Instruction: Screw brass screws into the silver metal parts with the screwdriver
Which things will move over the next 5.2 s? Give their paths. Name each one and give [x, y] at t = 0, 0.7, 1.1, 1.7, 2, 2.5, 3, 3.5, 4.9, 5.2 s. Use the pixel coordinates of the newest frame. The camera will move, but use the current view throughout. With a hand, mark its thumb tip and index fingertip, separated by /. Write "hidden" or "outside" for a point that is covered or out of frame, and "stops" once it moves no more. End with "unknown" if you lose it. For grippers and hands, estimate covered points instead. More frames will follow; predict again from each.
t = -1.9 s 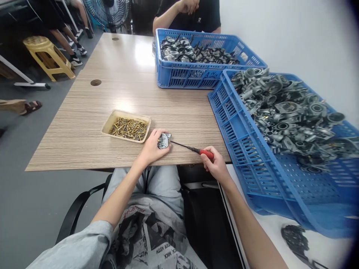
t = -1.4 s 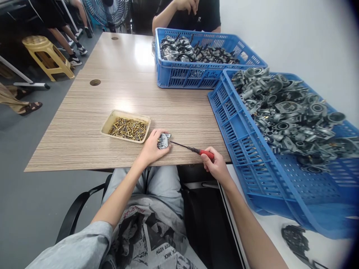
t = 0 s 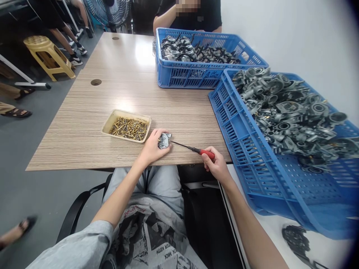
right hand: [202, 154]/[204, 156] [201, 153]/[204, 157] [201, 153]/[204, 157] [201, 153]/[204, 157] [201, 153]/[204, 159] [205, 151]/[205, 156] [207, 151]/[206, 158] [206, 151]/[204, 157] [211, 148]/[206, 163] [210, 150]/[207, 156]

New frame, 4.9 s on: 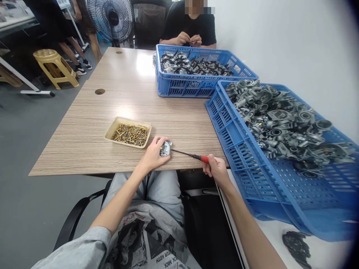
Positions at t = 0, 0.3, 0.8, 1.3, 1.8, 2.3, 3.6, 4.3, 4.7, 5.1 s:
red-handled screwdriver: [196, 156] [196, 156] [196, 156] [195, 156] [195, 154] [194, 155] [195, 156] [200, 168] [184, 169] [170, 163]
silver metal part: [165, 149] [166, 148] [165, 148] [165, 148] [165, 147] [165, 147] [165, 149] [155, 145] [146, 147] [146, 148]
left hand: [167, 154]/[170, 142] [167, 154]/[170, 142] [167, 154]/[170, 142] [166, 154]/[170, 142] [167, 153]/[170, 142] [165, 154]/[170, 142] [165, 156]/[169, 142] [167, 145]/[163, 136] [168, 146]/[164, 137] [170, 151]/[170, 140]
right hand: [209, 153]/[205, 168] [207, 155]/[205, 162] [204, 156]/[206, 165] [203, 157]/[204, 160] [203, 157]/[204, 157] [204, 155]/[203, 160] [203, 156]/[199, 156] [212, 170]/[205, 180] [192, 173]/[186, 180] [171, 166]/[168, 169]

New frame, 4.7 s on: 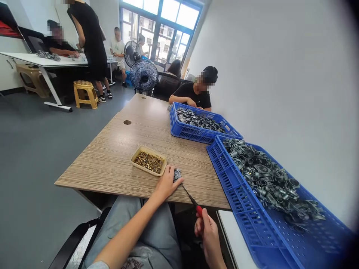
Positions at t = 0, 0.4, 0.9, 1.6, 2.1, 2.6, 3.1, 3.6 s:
red-handled screwdriver: [195, 203] [183, 195] [195, 192] outside outside outside [352, 235] [304, 207]
silver metal part: [177, 175] [176, 176] [196, 179] outside outside hidden hidden hidden
left hand: [182, 178]/[179, 169] [184, 183]/[183, 173] [182, 179]/[183, 172] [183, 183]/[182, 180] stops
right hand: [203, 207]/[195, 216] [186, 197]/[179, 201] [195, 194]/[191, 196] outside unknown

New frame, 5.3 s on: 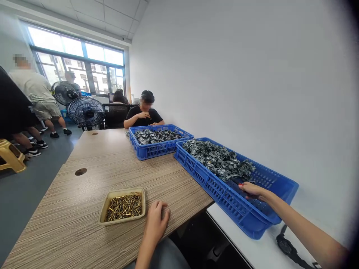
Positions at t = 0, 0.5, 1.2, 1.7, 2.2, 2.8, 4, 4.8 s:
red-handled screwdriver: [239, 185] [217, 186] [183, 188] [175, 199] [175, 200] [175, 204] [177, 204] [181, 200]
silver metal part: hidden hidden [170, 180] [163, 193] [164, 195] stops
left hand: [168, 209]/[169, 207] [167, 211]/[168, 208] [164, 210]/[155, 192] stops

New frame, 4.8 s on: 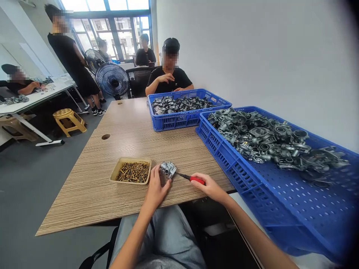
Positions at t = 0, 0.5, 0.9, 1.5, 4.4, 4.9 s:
red-handled screwdriver: [188, 178] [201, 171] [200, 170] [200, 171] hidden hidden
left hand: [168, 179]/[162, 165] [170, 177]/[160, 163] [169, 176]/[160, 162] [171, 171]/[164, 161] [173, 197]/[162, 178] [170, 185]/[164, 168]
right hand: [190, 181]/[191, 183] [208, 169]/[203, 171] stops

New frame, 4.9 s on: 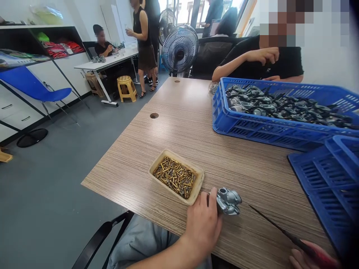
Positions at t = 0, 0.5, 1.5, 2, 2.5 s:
left hand: [216, 215]/[215, 188] [203, 211]/[213, 191] [212, 218]/[215, 222] [228, 213]/[233, 212] [227, 204]/[229, 207]

